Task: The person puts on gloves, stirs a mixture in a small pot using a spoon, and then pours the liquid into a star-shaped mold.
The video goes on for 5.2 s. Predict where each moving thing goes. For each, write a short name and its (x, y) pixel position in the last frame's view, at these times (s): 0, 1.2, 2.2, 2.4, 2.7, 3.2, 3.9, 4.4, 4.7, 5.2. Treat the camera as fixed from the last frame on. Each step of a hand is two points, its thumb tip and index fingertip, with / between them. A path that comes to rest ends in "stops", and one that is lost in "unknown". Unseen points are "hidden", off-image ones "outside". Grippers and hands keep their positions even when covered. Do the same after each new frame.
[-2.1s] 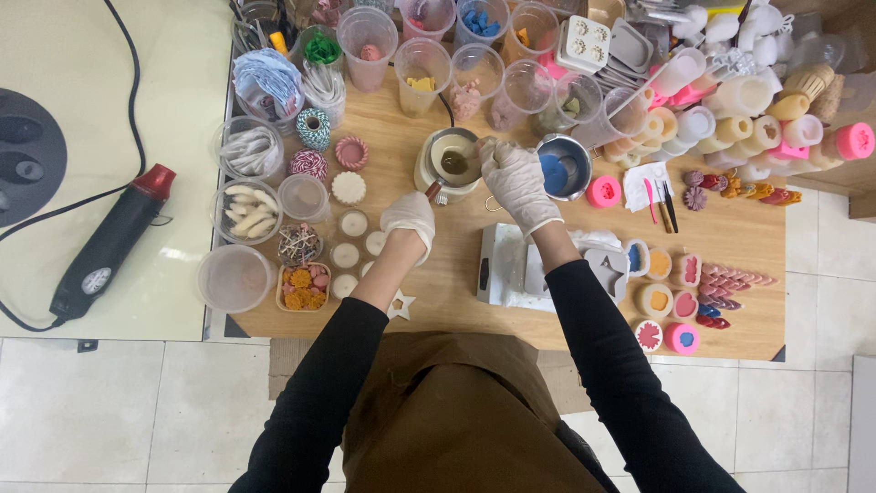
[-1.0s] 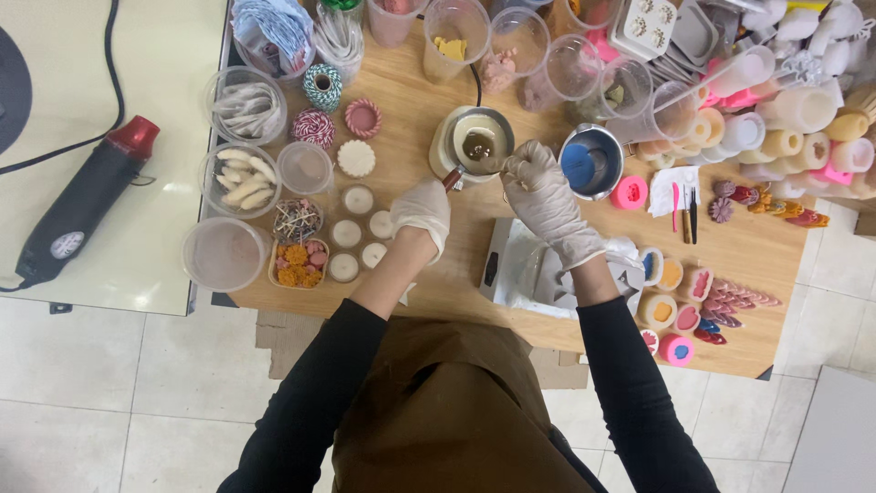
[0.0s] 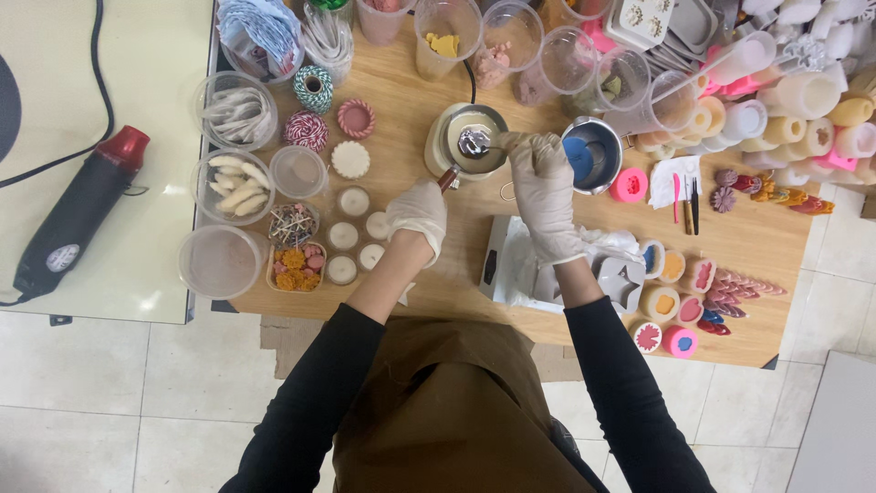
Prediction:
gold spoon: (495, 148) (498, 136) (508, 147) (505, 148) (506, 153) (504, 148) (505, 147) (523, 151) (533, 143) (516, 144)
left hand: (439, 196)/(429, 199) (436, 196)/(430, 196) (436, 195)/(431, 197) (430, 193)/(427, 197) (430, 196)/(426, 198) (430, 193)/(425, 195) (429, 192)/(425, 194) (445, 207)/(422, 186) (417, 219)/(381, 194) (426, 233)/(391, 208)
right hand: (517, 148)/(507, 145) (511, 138)/(511, 134) (518, 149)/(515, 141) (513, 151)/(509, 146) (516, 148)/(515, 144) (514, 150)/(512, 143) (519, 149)/(512, 145) (540, 140)/(525, 135) (561, 148)/(545, 140) (518, 151)/(516, 140)

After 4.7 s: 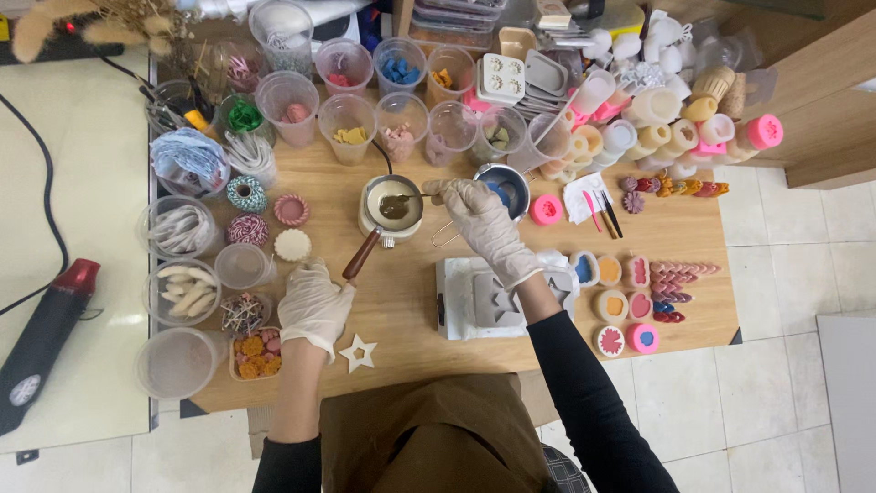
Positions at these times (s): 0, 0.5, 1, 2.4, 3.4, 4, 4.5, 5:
small saucepan with wooden handle: (394, 204) (394, 204) (394, 204) (450, 267) (545, 340) (528, 338) (504, 336) (485, 338)
gold spoon: (422, 196) (420, 201) (428, 205) (508, 254) (572, 329) (557, 321) (547, 319) (550, 317)
left hand: (353, 283)/(320, 271) (369, 295)/(335, 282) (390, 316)/(331, 301) (409, 308)/(430, 344) (500, 380)/(513, 415) (481, 378)/(499, 410) (458, 378)/(477, 405) (442, 380)/(462, 406)
right hand: (444, 194)/(431, 191) (423, 206)/(419, 199) (436, 212)/(432, 206) (562, 238)/(535, 242) (623, 316)/(597, 319) (612, 304)/(588, 310) (600, 302)/(575, 308) (604, 301)/(580, 306)

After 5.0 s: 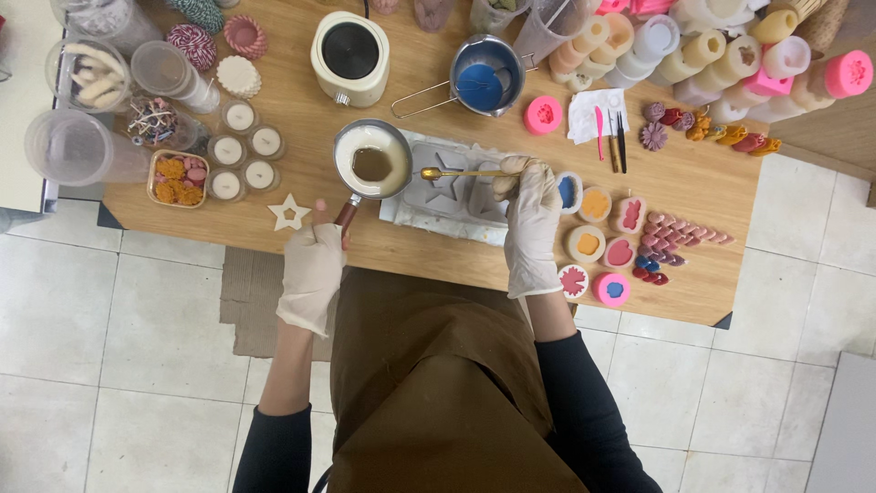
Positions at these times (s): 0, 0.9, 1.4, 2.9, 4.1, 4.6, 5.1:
small saucepan with wooden handle: (372, 160) (368, 158) (376, 156) (388, 158) (220, 134) (208, 136) (139, 157)
gold spoon: (469, 173) (452, 180) (453, 161) (427, 165) (237, 133) stops
steel wire-handled pot of blue wax: (486, 77) (486, 77) (486, 77) (486, 77) (497, 83) (472, 61) (351, 44)
left hand: (322, 205)/(344, 247) (319, 207)/(340, 247) (324, 202)/(349, 247) (333, 205)/(356, 248) (181, 204)/(227, 240) (166, 206)/(216, 243) (102, 236)/(168, 275)
right hand: (537, 165)/(509, 169) (486, 191)/(477, 193) (533, 155)/(506, 157) (480, 152)/(457, 154) (418, 81)/(423, 73) (403, 75)/(418, 67) (310, 112)/(323, 101)

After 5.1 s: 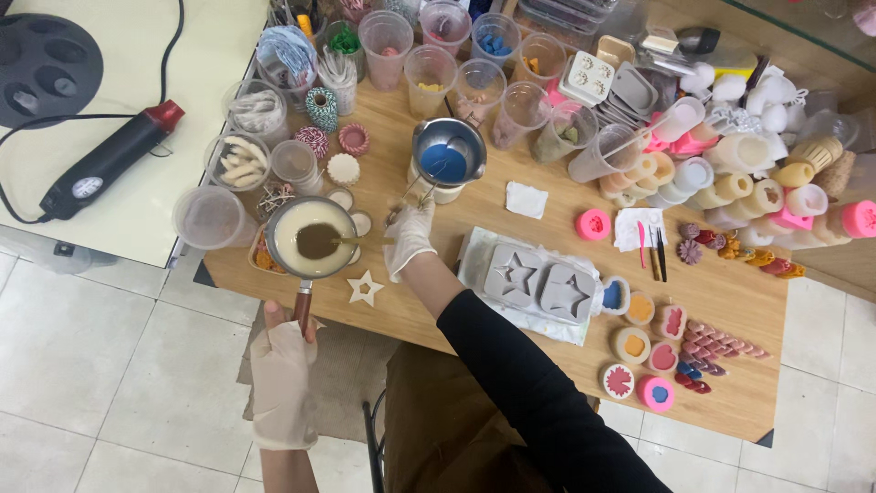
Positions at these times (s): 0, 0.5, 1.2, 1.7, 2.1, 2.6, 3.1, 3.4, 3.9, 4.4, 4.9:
small saucepan with wooden handle: (311, 238) (341, 232) (500, 249) (516, 255) (505, 252) (500, 251) (480, 247) (478, 248) (482, 248) (494, 251) (502, 255)
gold spoon: (349, 241) (349, 241) (595, 277) (602, 279) (603, 268) (611, 270) (613, 282) (611, 283) (617, 284) (588, 265) (584, 267)
left hand: (271, 303)/(310, 342) (295, 294)/(331, 336) (452, 294)/(466, 333) (469, 296)/(479, 337) (457, 290)/(469, 330) (454, 288)/(465, 324) (439, 287)/(453, 324) (437, 285)/(452, 321) (438, 286)/(454, 322) (448, 289)/(461, 328) (455, 291)/(465, 332)
right hand: (406, 203)/(417, 195) (428, 222)/(429, 214) (570, 271)/(553, 258) (607, 261)/(582, 262) (617, 256)/(594, 257) (628, 259)/(603, 260) (627, 272)/(606, 274) (615, 278)/(596, 278) (603, 284)/(591, 284) (598, 251)/(573, 254) (601, 252)/(577, 256)

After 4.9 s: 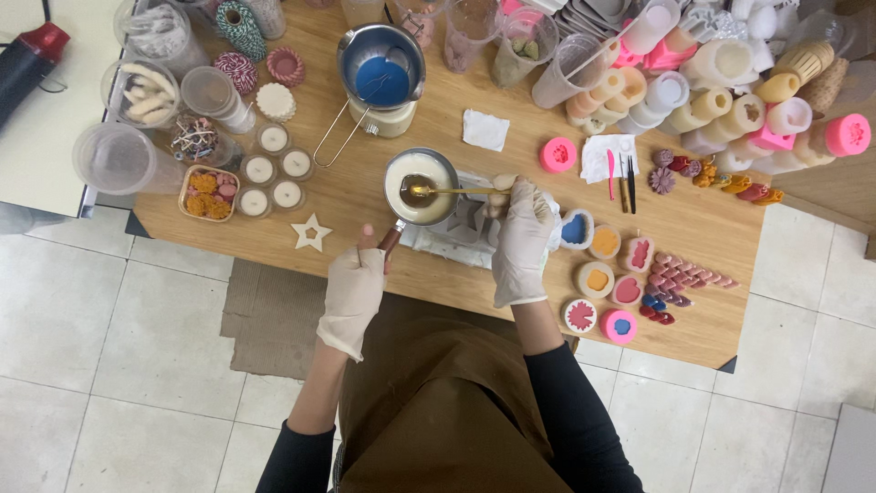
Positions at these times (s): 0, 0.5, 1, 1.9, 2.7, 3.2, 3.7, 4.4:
small saucepan with wooden handle: (420, 188) (411, 185) (393, 182) (392, 186) (406, 190) (400, 190) (386, 186) (387, 184)
gold spoon: (458, 190) (479, 193) (493, 206) (493, 198) (445, 194) (464, 195) (484, 207) (474, 213)
left hand: (368, 229)/(385, 272) (360, 228)/(377, 270) (344, 226)/(365, 265) (344, 228)/(368, 267) (352, 234)/(371, 279) (347, 234)/(366, 275) (336, 229)/(354, 269) (339, 231)/(356, 264)
right hand: (524, 179)/(499, 185) (546, 186)/(523, 189) (553, 200)/(531, 205) (555, 201)/(530, 204) (503, 183)/(479, 188) (524, 186)/(501, 189) (543, 201)/(521, 205) (490, 225)/(486, 222)

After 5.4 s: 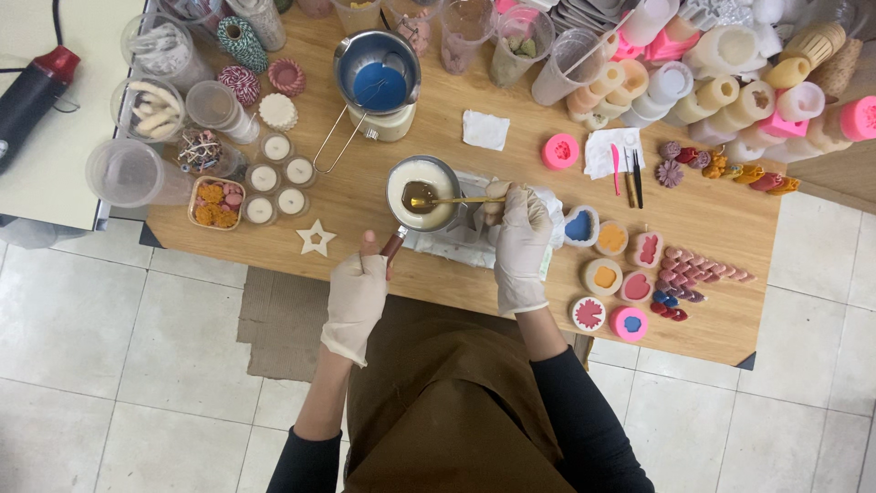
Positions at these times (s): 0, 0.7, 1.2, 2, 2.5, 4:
small saucepan with wooden handle: (423, 194) (412, 190) (396, 188) (401, 189) (407, 189) (415, 195)
gold spoon: (461, 200) (479, 198) (489, 205) (455, 188) (440, 211) (443, 211)
left hand: (371, 235)/(387, 278) (360, 231)/(380, 274) (348, 229)/(367, 270) (353, 232)/(374, 275) (358, 235)/(377, 267) (363, 245)/(385, 285)
right hand: (516, 187)/(494, 194) (545, 187)/(521, 190) (542, 199)/(520, 204) (519, 187)/(497, 192) (501, 208)/(528, 175) (458, 238)/(459, 214)

